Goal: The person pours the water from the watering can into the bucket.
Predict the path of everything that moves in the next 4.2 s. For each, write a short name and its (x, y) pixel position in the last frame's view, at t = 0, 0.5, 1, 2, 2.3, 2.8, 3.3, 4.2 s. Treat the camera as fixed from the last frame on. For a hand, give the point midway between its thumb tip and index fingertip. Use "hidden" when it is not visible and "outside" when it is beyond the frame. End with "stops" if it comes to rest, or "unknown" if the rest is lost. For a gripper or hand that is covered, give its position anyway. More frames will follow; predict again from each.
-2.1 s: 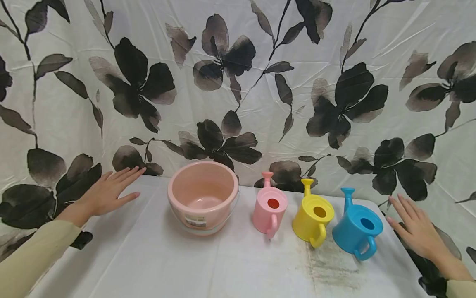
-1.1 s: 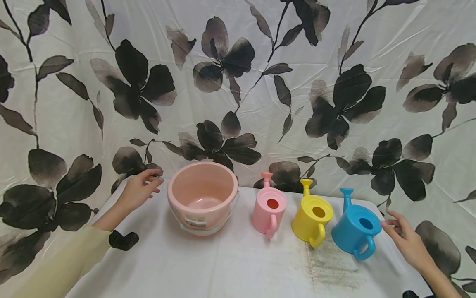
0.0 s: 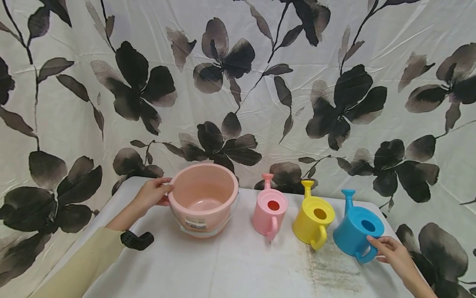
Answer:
blue watering can: (358, 231) (358, 230) (358, 229) (360, 228) (362, 228) (373, 225) (377, 214) (337, 202)
right hand: (362, 237) (365, 235) (363, 236) (369, 232) (374, 231) (387, 228) (394, 218) (355, 199)

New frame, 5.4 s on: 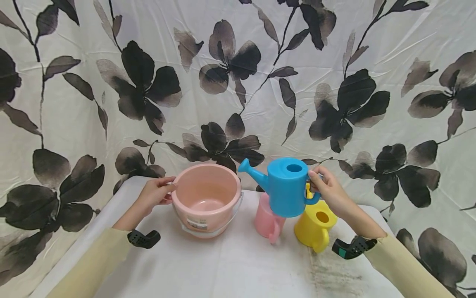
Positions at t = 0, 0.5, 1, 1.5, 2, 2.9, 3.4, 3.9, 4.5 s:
blue watering can: (287, 188) (276, 182) (270, 180) (267, 180) (266, 178) (260, 177) stops
right hand: (301, 176) (287, 168) (280, 165) (275, 164) (272, 162) (264, 159) stops

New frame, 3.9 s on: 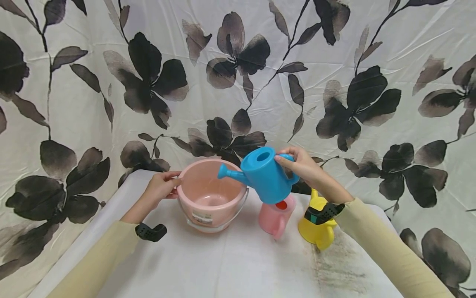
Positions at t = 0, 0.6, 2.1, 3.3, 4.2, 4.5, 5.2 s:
left hand: (174, 175) (175, 175) (183, 167) stops

